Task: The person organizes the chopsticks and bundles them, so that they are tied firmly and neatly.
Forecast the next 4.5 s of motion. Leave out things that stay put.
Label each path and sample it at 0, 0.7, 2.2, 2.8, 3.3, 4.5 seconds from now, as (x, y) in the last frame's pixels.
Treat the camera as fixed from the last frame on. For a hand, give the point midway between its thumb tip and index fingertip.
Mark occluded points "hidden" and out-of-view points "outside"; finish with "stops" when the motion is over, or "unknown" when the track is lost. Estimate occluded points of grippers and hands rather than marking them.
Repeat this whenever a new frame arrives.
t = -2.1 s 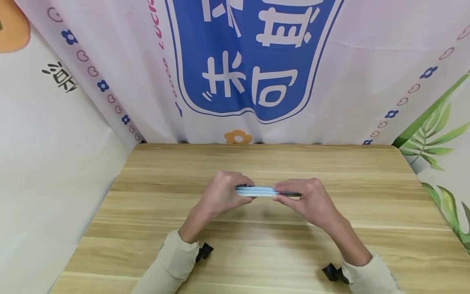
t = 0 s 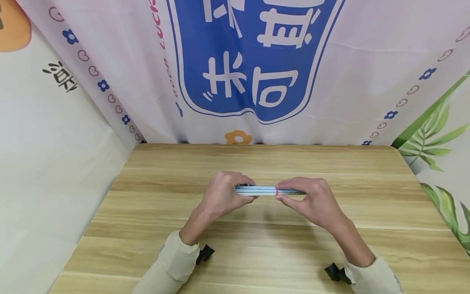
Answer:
bundle of light blue chopsticks: (266, 190) (268, 192) (269, 192) (272, 193) (270, 198) (269, 203)
red rubber band: (277, 191) (275, 192) (263, 192) (270, 192) (269, 197) (266, 202)
left hand: (249, 192) (251, 193) (245, 193) (240, 193) (237, 198) (238, 203)
right hand: (271, 193) (269, 194) (283, 194) (292, 197) (292, 201) (286, 205)

